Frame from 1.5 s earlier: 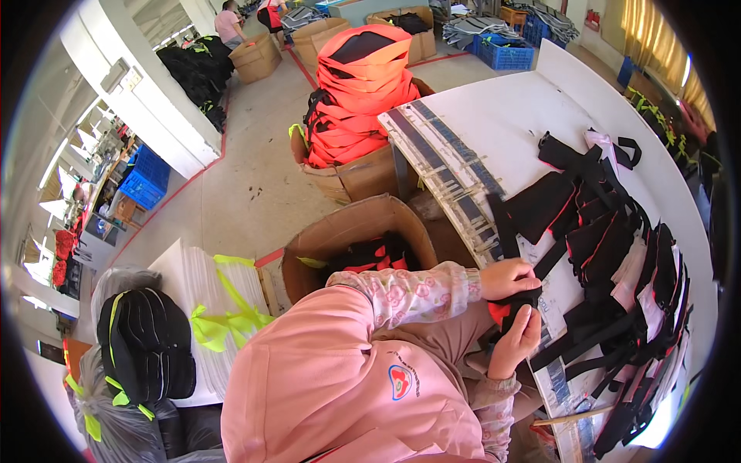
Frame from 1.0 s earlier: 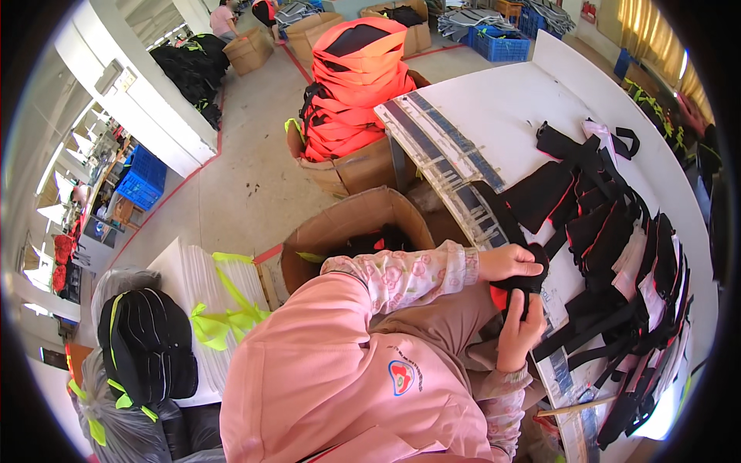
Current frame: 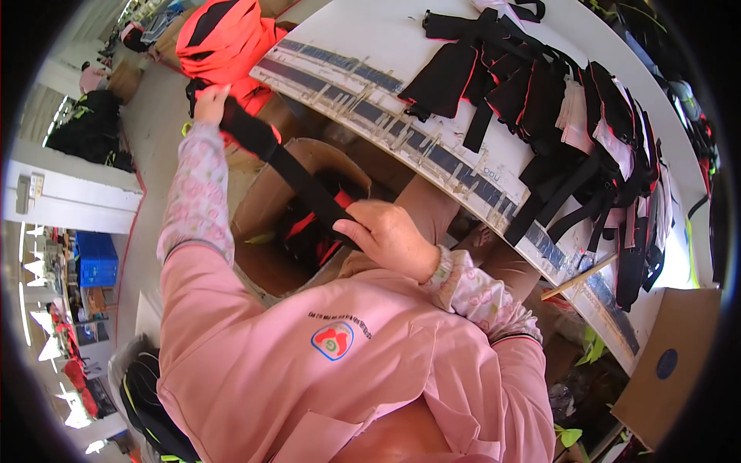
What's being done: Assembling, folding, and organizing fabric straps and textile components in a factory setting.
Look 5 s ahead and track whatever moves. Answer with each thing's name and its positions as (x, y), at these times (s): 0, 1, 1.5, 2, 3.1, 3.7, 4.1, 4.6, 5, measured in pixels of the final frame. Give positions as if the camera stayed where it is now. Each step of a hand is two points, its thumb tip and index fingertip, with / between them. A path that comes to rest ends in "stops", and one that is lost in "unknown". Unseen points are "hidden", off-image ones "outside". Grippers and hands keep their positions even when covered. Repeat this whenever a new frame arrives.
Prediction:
black and orange padded strap: (440, 79) (447, 129) (464, 143) (481, 165) (495, 155) (462, 148) (479, 141) (464, 164) (451, 128)
left hand: (228, 86)/(218, 97) (461, 165)/(466, 157) (438, 160)/(439, 142) (452, 145)/(479, 153) (453, 131)/(471, 138) (449, 117)/(456, 130) (460, 139)/(459, 118) (469, 163)/(461, 165) (447, 106)/(440, 113)
right hand: (344, 228)/(356, 228) (470, 162)/(480, 151) (473, 160)/(468, 154) (513, 166)/(511, 167) (538, 176)/(525, 167) (472, 170)/(467, 157) (466, 178)/(494, 162) (448, 184)/(486, 166) (434, 161)/(475, 138)

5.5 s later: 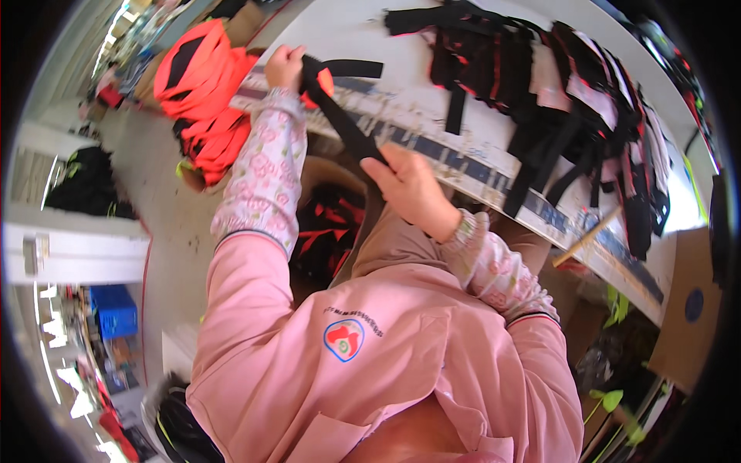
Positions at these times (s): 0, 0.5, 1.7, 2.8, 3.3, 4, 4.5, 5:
black and orange padded strap: (321, 90) (238, 157) hidden hidden hidden hidden hidden hidden
black and orange padded strap: hidden hidden (488, 102) (461, 128) (457, 134) (461, 135) (500, 119) (514, 134)
left hand: (303, 47)/(293, 57) (204, 122)/(201, 131) (452, 118)/(456, 82) (447, 159)/(451, 149) (431, 141)/(443, 145) (425, 109)/(470, 122) (457, 130)/(468, 132) (431, 120)/(444, 128)
right hand: (367, 165)/(385, 175) (344, 201)/(360, 203) (543, 105)/(518, 91) (479, 168)/(481, 155) (470, 157)/(469, 154) (498, 132)/(491, 130) (535, 130)/(498, 115) (545, 153)/(530, 138)

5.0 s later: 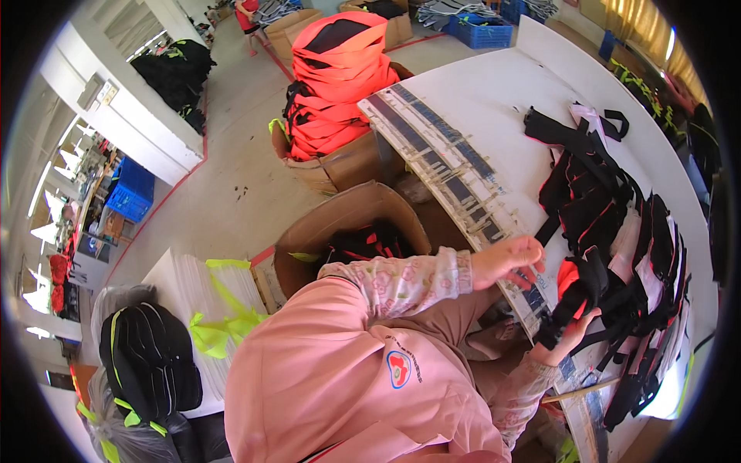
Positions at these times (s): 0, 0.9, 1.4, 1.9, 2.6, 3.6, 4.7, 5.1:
black and orange padded strap: (579, 284) (552, 278) (552, 276) (528, 245) (524, 251) (392, 175) hidden hidden
black and orange padded strap: hidden hidden hidden hidden (584, 215) (584, 215) (584, 215) (544, 277)
left hand: (535, 245)/(539, 255) (525, 248)/(539, 251) (541, 244)/(544, 254) (517, 224)/(513, 223) (532, 261)/(523, 262) (373, 103)/(363, 112) (490, 225)/(493, 222) (521, 301)/(529, 291)
right hand: (593, 312)/(588, 294) (577, 306)/(573, 286) (572, 293)/(561, 277) (509, 271)/(516, 263) (510, 290)/(536, 274) (438, 306)/(443, 311) (563, 265)/(569, 258) (500, 322)/(521, 302)

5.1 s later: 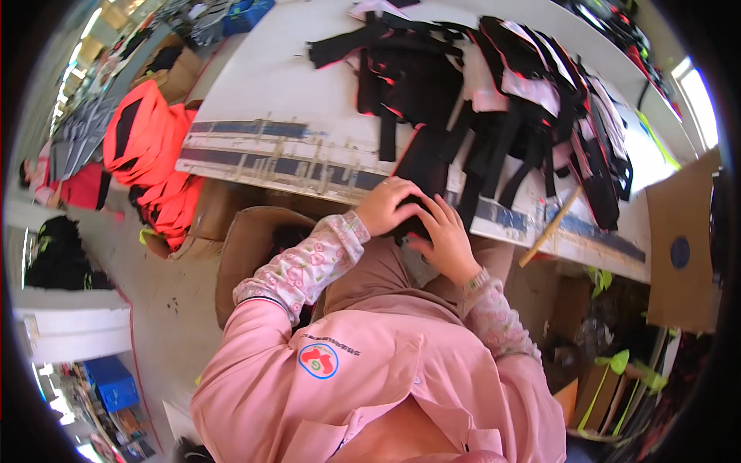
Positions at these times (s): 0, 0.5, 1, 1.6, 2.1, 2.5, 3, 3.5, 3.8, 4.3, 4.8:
black and orange padded strap: (423, 174) (426, 174) (438, 162) (421, 182) (431, 179) (426, 178) (413, 171) (408, 164) (408, 162) (415, 163) (401, 155)
left hand: (419, 210)/(420, 196) (424, 215)/(426, 203) (424, 201)/(421, 186) (409, 198)/(440, 192) (407, 177)/(418, 173) (395, 186)/(406, 184) (374, 162)/(401, 163) (385, 168)/(395, 149) (388, 177)/(389, 149) (381, 180)/(391, 156) (377, 157)/(372, 148)
right hand: (416, 242)/(419, 212) (435, 214)/(441, 205) (459, 195)/(456, 191) (465, 184)/(464, 182) (463, 168)/(450, 162) (470, 173)/(460, 174) (453, 166)/(438, 167) (461, 166)/(433, 162) (454, 176)/(429, 172) (463, 162)/(452, 161) (396, 204)/(399, 188)

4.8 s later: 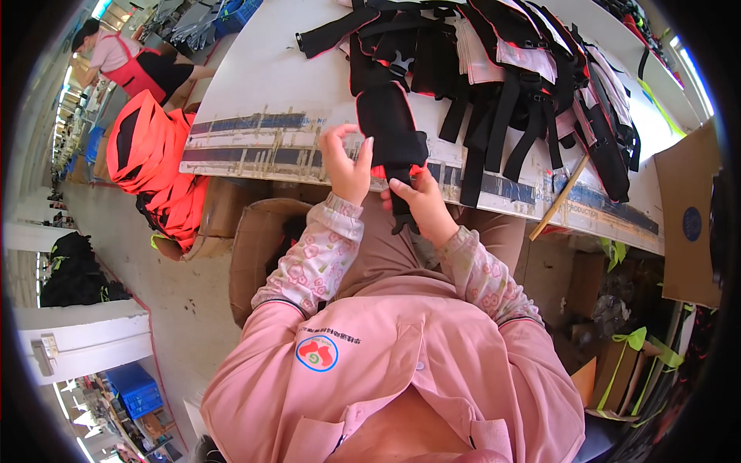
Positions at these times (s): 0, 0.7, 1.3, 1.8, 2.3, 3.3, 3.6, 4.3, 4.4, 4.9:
black and orange padded strap: (391, 133) (364, 157) (213, 184) (213, 199) (268, 227) hidden hidden hidden hidden hidden
black and orange padded strap: (435, 65) (435, 65) (435, 65) (435, 65) (427, 85) (409, 129) (408, 147) (428, 139) stops
left hand: (366, 137)/(359, 129) (354, 120)/(348, 133) (175, 132)/(179, 146) (165, 186)/(184, 182) (251, 249)/(250, 229) (400, 185)/(402, 154) (416, 198)/(411, 184) (428, 198)/(422, 181) (429, 202)/(423, 181) (427, 181)/(424, 172)
right hand: (392, 183)/(394, 166) (372, 191)/(384, 174) (317, 268)/(318, 263) (320, 226)/(325, 227) (358, 130)/(347, 145) (410, 168)/(410, 166) (432, 179)/(427, 178) (436, 207)/(431, 185) (437, 208)/(432, 185) (440, 175)/(446, 172)

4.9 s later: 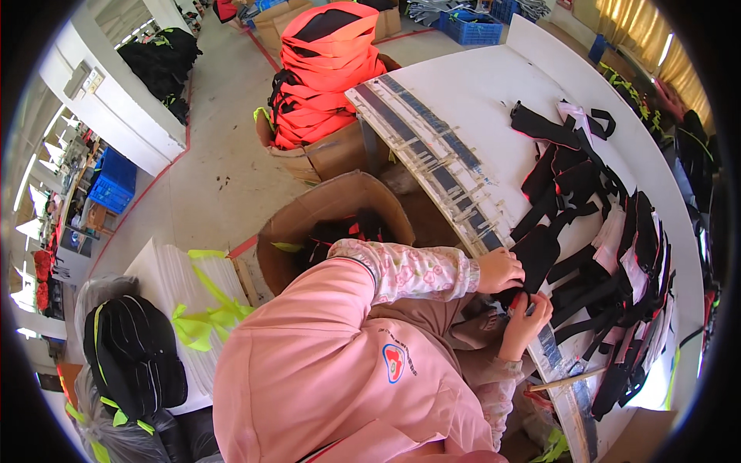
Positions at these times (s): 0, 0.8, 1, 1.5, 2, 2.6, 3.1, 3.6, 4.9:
black and orange padded strap: (531, 262) (552, 265) (543, 289) (561, 269) (547, 270) (533, 261) (539, 252) (531, 241) (397, 166)
left hand: (514, 293)/(518, 285) (522, 269)/(533, 270) (535, 274)/(550, 280) (551, 246)/(558, 258) (528, 239)/(542, 254) (527, 227)/(545, 247) (526, 217)/(545, 231) (516, 218)/(515, 211) (367, 95)/(355, 100)
right hand: (527, 297)/(532, 299) (549, 297)/(550, 293) (557, 299)/(559, 295) (576, 292)/(570, 273) (572, 290)/(564, 282) (560, 284)/(554, 272) (568, 276)/(561, 276) (503, 269)/(519, 257) (441, 285)/(437, 283)

